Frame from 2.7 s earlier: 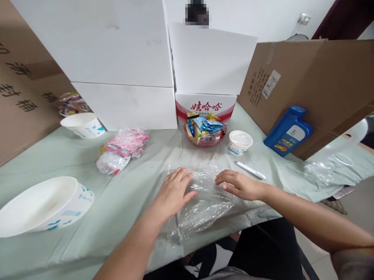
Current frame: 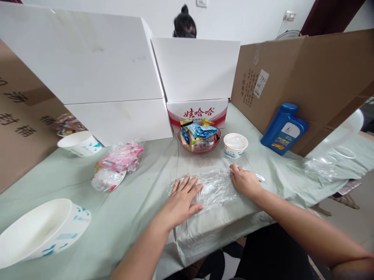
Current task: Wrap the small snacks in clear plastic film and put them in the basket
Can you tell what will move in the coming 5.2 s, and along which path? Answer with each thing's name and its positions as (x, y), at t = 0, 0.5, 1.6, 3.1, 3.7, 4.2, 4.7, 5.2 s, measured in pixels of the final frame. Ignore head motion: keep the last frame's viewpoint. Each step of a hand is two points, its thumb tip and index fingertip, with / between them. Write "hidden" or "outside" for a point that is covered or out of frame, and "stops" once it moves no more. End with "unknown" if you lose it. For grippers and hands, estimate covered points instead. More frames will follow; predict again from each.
clear plastic film: (209, 189) (205, 192) (218, 194) (216, 198) (211, 196) (210, 199) (214, 206) (208, 192)
left hand: (199, 201)/(201, 185) (193, 205)/(189, 180) (187, 186)/(187, 185) (226, 248)/(231, 211) (223, 240)/(226, 214) (200, 202)/(208, 199) (203, 203)/(209, 203) (199, 200)/(207, 201)
right hand: (234, 172)/(234, 171) (220, 209)/(216, 180) (248, 185)/(248, 183) (207, 176)/(206, 178) (212, 196)/(202, 192) (216, 199)/(208, 191) (224, 226)/(216, 226) (211, 186)/(208, 183)

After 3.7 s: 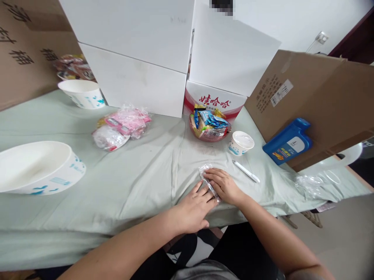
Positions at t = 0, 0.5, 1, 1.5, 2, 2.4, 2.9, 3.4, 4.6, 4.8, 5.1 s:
clear plastic film: (209, 183) (210, 185) (211, 192) (207, 179) (205, 181) (245, 131) hidden hidden hidden hidden hidden
clear plastic film: (131, 119) (131, 119) (131, 119) (131, 119) (131, 119) (131, 119) (131, 119) (131, 119) (208, 176) (215, 185) (217, 186)
bright pink snack packet: (127, 123) (127, 123) (127, 123) (127, 123) (127, 123) (127, 123) (127, 123) (127, 123) (208, 178) (215, 186) (217, 187)
white utility knife: (246, 171) (246, 171) (246, 171) (246, 171) (246, 171) (246, 171) (246, 171) (241, 170) stops
left hand: (211, 224)/(219, 202) (200, 184)/(207, 184) (201, 187)/(206, 188) (198, 183)/(205, 186) (200, 187)/(203, 189) (197, 185)/(199, 184) (198, 187)/(201, 183) (188, 169)/(193, 159) (213, 159)/(209, 162) (222, 176)/(223, 174) (210, 187)/(212, 179)
right hand: (211, 183)/(202, 176) (216, 185)/(209, 177) (217, 211)/(210, 210) (210, 174)/(207, 170) (209, 186)/(203, 178) (244, 139)/(240, 135) (246, 143)/(243, 141) (241, 172)/(240, 168) (240, 173)/(239, 168) (241, 172)/(239, 168) (243, 174)/(238, 169)

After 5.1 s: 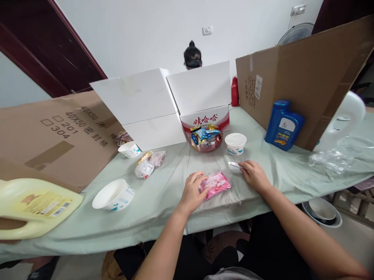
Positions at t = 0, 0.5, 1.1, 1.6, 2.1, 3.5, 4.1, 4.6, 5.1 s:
clear plastic film: (215, 184) (209, 186) (205, 186) (209, 181) (210, 187) (210, 190) (208, 186) (210, 181) (203, 178)
bright pink snack packet: (215, 185) (214, 185) (214, 185) (211, 178) (212, 179) hidden (198, 136) stops
white utility knife: (236, 165) (246, 169) (263, 173) stops
left hand: (208, 186)/(208, 180) (189, 184)/(187, 180) (187, 176)/(184, 171) (206, 182)/(205, 173) (204, 220)/(202, 218) unknown
right hand: (240, 169)/(236, 166) (249, 172)/(245, 170) (221, 170)/(220, 164) (215, 180)/(212, 166) (218, 181)/(218, 177) (220, 174)/(221, 174) (220, 175)/(221, 171) (220, 173)/(218, 170) (225, 186)/(219, 181)

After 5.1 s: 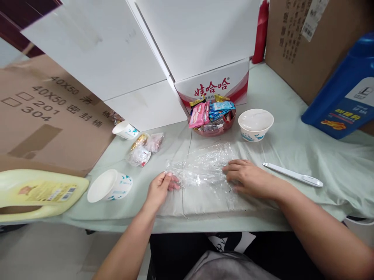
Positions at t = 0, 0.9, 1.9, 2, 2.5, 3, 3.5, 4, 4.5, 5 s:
clear plastic film: (205, 175) (203, 174) (200, 176) (200, 176) (202, 174) (204, 175) (207, 176) (220, 191) (212, 175) (215, 177)
left hand: (172, 172)/(174, 180) (173, 179)/(165, 168) (189, 194)/(187, 173) (181, 195)/(179, 175) (165, 193)/(169, 193) (172, 173)/(171, 169) (225, 202)/(214, 173) (228, 203)/(234, 195) (213, 176)/(201, 161) (215, 180)/(218, 172)
right hand: (234, 190)/(226, 182) (238, 171)/(234, 161) (219, 196)/(214, 169) (221, 194)/(216, 169) (235, 182)/(234, 187) (235, 166)/(235, 162) (236, 170)/(234, 170) (231, 183)/(221, 179) (225, 185)/(218, 169) (226, 183)/(218, 166)

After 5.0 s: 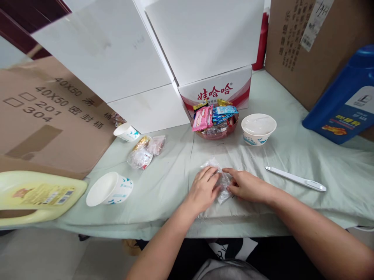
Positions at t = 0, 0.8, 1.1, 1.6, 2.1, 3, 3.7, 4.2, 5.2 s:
clear plastic film: (219, 181) (222, 188) (223, 183) (226, 182) (227, 181) (265, 122) (260, 121) stops
clear plastic film: (155, 145) (155, 145) (155, 145) (155, 145) (155, 145) (155, 145) (157, 145) (207, 159) (218, 161)
pale pink snack packet: (155, 145) (155, 145) (155, 145) (155, 145) (155, 145) (155, 145) (158, 145) (207, 158) (219, 159)
white utility knife: (296, 179) (296, 179) (296, 179) (296, 179) (296, 179) (296, 179) (296, 179) (270, 169) hidden
left hand: (218, 184)/(221, 176) (214, 188)/(223, 176) (211, 186)/(222, 175) (210, 185)/(219, 189) (220, 190)/(227, 187) (265, 126)/(258, 123) (160, 149)/(160, 144) (201, 169)/(204, 159) (212, 176)/(216, 166)
right hand: (230, 187)/(222, 170) (229, 186)/(228, 191) (228, 173)/(230, 174) (230, 168)/(229, 167) (231, 176)/(229, 171) (233, 177)/(232, 171) (230, 179)/(230, 171) (266, 175)/(266, 169) (229, 170)/(222, 167)

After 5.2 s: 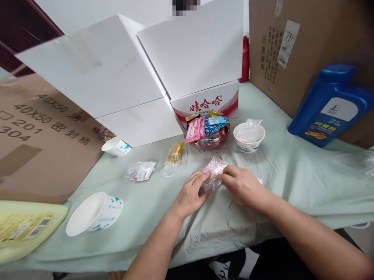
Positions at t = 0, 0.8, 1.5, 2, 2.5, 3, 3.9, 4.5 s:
clear plastic film: (214, 172) (211, 181) (209, 190) (210, 199) (210, 198) (207, 194) (212, 196) (209, 201)
pale pink snack packet: (214, 170) (212, 178) (216, 177) (213, 177) (211, 183) (202, 115) (214, 124) (214, 124)
left hand: (208, 187)/(212, 177) (198, 185)/(207, 185) (205, 217)/(208, 219) (202, 189)/(203, 174) (198, 190)/(204, 184) (199, 123)/(197, 119) (195, 232)/(196, 212) (177, 219)/(178, 219)
right hand: (225, 180)/(218, 178) (225, 179)/(219, 175) (234, 194)/(239, 197) (225, 182)/(221, 166) (227, 193)/(221, 166) (223, 196)/(221, 176) (230, 202)/(227, 174) (248, 224)/(232, 208)

